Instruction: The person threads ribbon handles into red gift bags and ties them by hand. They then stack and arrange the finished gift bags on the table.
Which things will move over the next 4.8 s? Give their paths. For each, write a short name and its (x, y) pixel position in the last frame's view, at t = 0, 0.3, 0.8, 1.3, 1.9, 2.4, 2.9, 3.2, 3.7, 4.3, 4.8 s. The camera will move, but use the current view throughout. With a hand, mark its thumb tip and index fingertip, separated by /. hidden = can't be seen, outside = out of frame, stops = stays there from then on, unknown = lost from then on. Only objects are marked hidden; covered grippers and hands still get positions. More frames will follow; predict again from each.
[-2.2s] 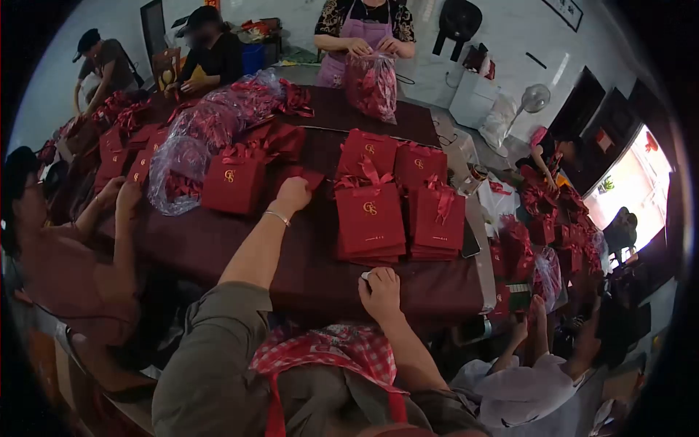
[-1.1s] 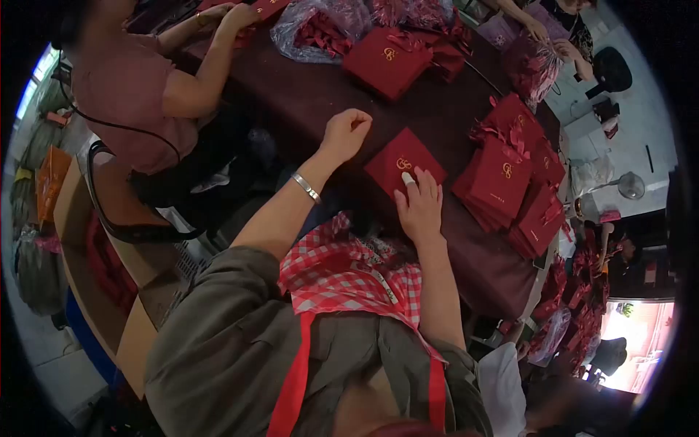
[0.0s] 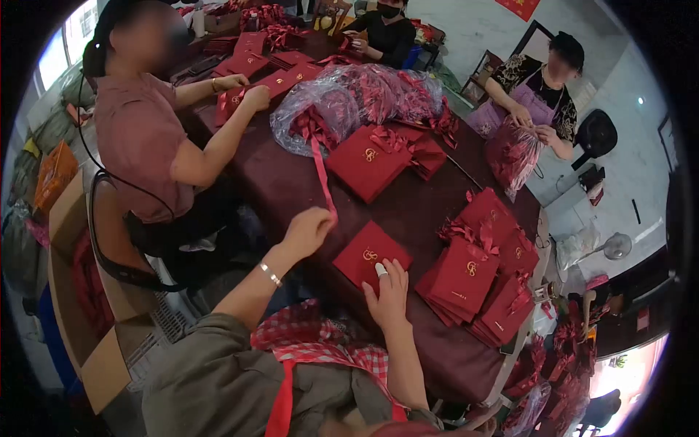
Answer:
red gift bag with gold logo: (371, 257) (380, 255) (378, 261) (377, 259) (365, 270) (367, 269) (367, 269) (367, 268) (365, 268) (367, 274) (369, 281)
red satin ribbon: (322, 177) (340, 239) (373, 289) (373, 283) (368, 272) (365, 271) (359, 258) (358, 255) (357, 253) (358, 262) (357, 270)
left hand: (331, 223)/(330, 219) (377, 283)/(373, 280) (362, 235)/(358, 225) (379, 236)/(372, 221) (375, 244)/(373, 245) (367, 240)/(368, 244) (367, 237)/(370, 241) (367, 239)/(369, 242) (366, 238)/(371, 237) (366, 241)/(370, 237) (364, 247)/(372, 244)
right hand: (367, 284)/(378, 267) (371, 288)/(377, 280) (390, 292)/(392, 285) (393, 271)/(393, 267) (382, 255)/(384, 254) (385, 255)/(387, 254) (374, 247)/(377, 249) (374, 245)/(376, 247) (372, 241)/(374, 244) (375, 245)/(378, 248) (377, 253)/(378, 253)

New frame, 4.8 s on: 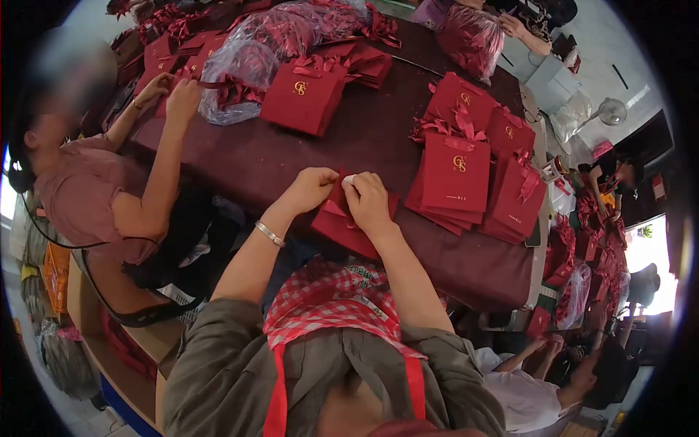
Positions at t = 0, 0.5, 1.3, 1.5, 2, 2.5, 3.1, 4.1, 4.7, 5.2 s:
red gift bag with gold logo: (352, 216) (350, 214) (350, 215) (348, 215) (351, 215) (350, 216) (353, 210) (369, 218) (369, 214) (366, 211)
red satin ribbon: (334, 210) (323, 193) (318, 193) (317, 205) (322, 210) (311, 206) (324, 203) (353, 196) (350, 195) (342, 194)
left hand: (333, 183)/(341, 176) (298, 166)/(295, 163) (311, 191)/(310, 179) (311, 199)/(316, 186) (303, 221)/(300, 202) (285, 228)/(288, 228) (313, 258)/(318, 252) (319, 210)/(314, 196) (325, 217)/(323, 215) (319, 215)/(320, 217)
right hand: (347, 184)/(348, 183) (345, 186)/(347, 182) (350, 181)/(351, 180) (349, 181)/(351, 180) (341, 188)/(343, 182) (342, 187)/(345, 182) (306, 259)/(305, 233) (354, 223)/(358, 222) (355, 224)/(360, 220) (340, 221)/(346, 220)

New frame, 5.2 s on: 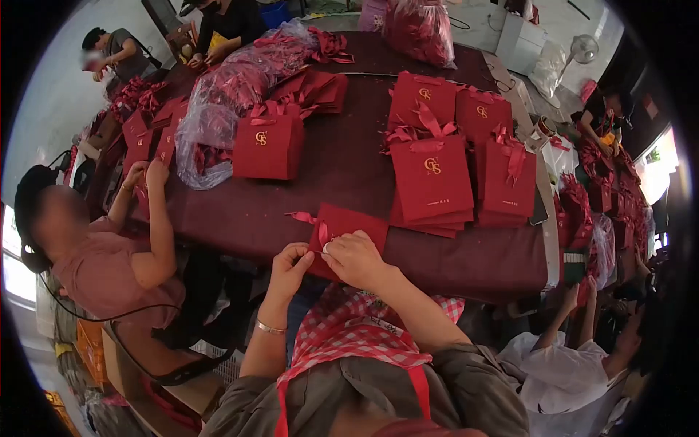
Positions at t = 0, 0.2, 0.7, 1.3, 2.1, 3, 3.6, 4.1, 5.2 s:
red gift bag with gold logo: (347, 243) (348, 244) (349, 244) (343, 240) (342, 232) (341, 231) (337, 230) stops
red satin ribbon: (322, 232) (323, 232) (324, 232) (315, 224) (315, 221) (317, 229) (305, 232) (298, 233) (305, 235)
left hand: (309, 255)/(310, 256) (307, 254)/(309, 255) (310, 255)/(311, 250) (310, 255)/(311, 248) (310, 251)/(313, 240) (315, 255)/(317, 248) (283, 245)/(281, 242) (268, 233)/(266, 218) (280, 239)/(279, 236)
right hand: (326, 257)/(333, 255) (322, 259)/(330, 257) (318, 259)/(327, 257) (316, 252)/(323, 249) (315, 252)/(320, 249) (324, 249)/(327, 248) (325, 250)/(326, 237) (324, 248)/(325, 226) (331, 240)/(328, 229)

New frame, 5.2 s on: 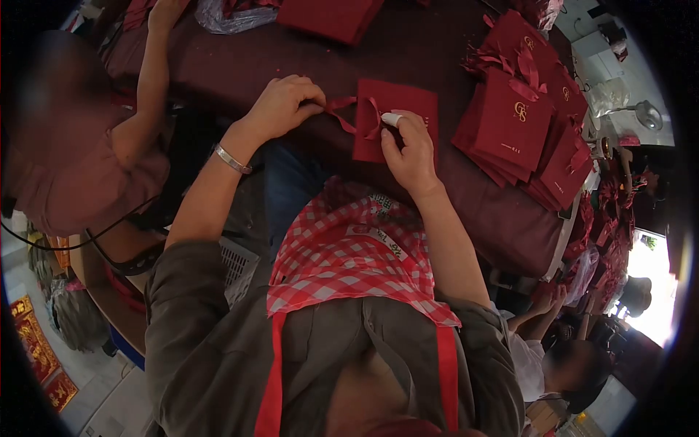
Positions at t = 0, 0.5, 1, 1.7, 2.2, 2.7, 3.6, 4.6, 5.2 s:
red gift bag with gold logo: (395, 122) (393, 124) (378, 170) (386, 96) (391, 113) stops
red satin ribbon: (349, 115) (343, 116) (328, 136) stops
red satin ribbon: hidden hidden hidden (262, 1) outside (446, 185) (415, 171) (407, 193) (406, 195)
left hand: (318, 110)/(318, 106) (298, 105)/(299, 101) (289, 141)/(284, 139) (269, 10)/outside (274, 3)/(271, 0) (418, 215)/(439, 199) (385, 155)/(392, 138) (364, 97)/(366, 84) (365, 99)/(371, 93)
right hand: (387, 132)/(388, 118) (375, 142)/(380, 119) (442, 158)/(452, 146) (378, 144)/(385, 121) (387, 159)/(394, 138) (441, 191)/(432, 186) (454, 162)/(455, 156) (395, 110)/(396, 109) (395, 109)/(397, 110)

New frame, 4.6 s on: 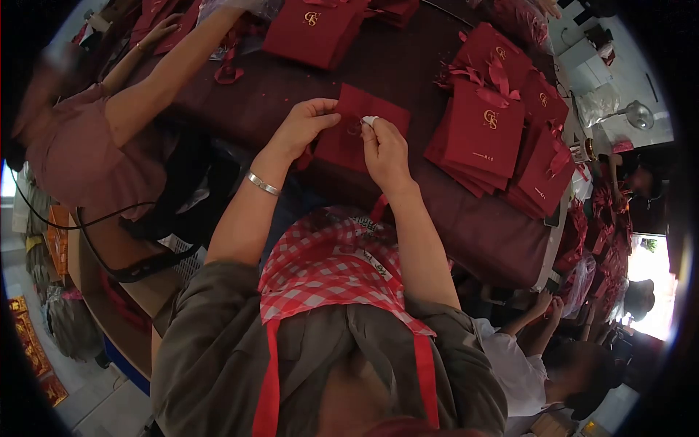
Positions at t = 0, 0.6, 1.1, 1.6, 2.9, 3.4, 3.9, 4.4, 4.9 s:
right hand: (365, 127)/(367, 126) (365, 126)/(368, 127) (366, 126)/(368, 127) (366, 126)/(367, 126) (372, 125)/(372, 125) (370, 126)/(370, 126) (361, 121)/(363, 121) (356, 115)/(360, 117) (351, 104)/(357, 111)

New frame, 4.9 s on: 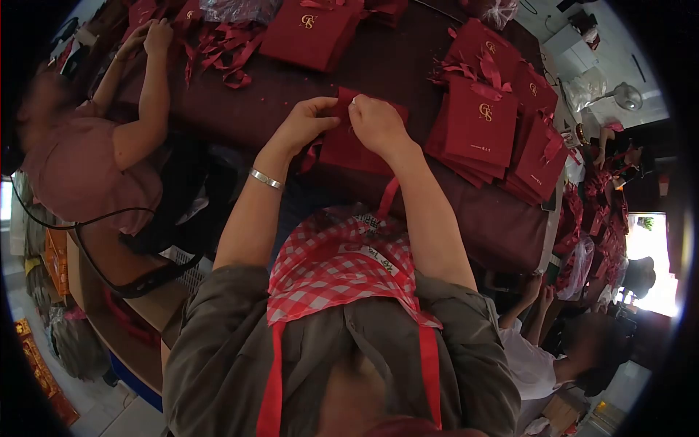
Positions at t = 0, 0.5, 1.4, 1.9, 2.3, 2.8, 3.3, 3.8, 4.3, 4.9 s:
red satin ribbon: (389, 194) (386, 196) (388, 188) (352, 125) (350, 128) (358, 141) (357, 140) (354, 130) (348, 122) (351, 121)
left hand: (338, 120)/(341, 102) (341, 122)/(344, 103) (326, 111)/(326, 107) (298, 107)/(296, 105) (280, 91)/(275, 88) (372, 205)/(388, 195) (330, 181)/(333, 170) (330, 166)/(324, 155) (328, 155)/(329, 151) (331, 156)/(331, 149)
right hand: (352, 104)/(357, 111) (349, 110)/(353, 112) (355, 118)/(354, 114) (352, 120)/(353, 117) (352, 127)/(355, 119) (351, 124)/(358, 112) (389, 203)/(378, 198) (376, 185)/(377, 183) (359, 153)/(354, 141) (358, 153)/(356, 143)

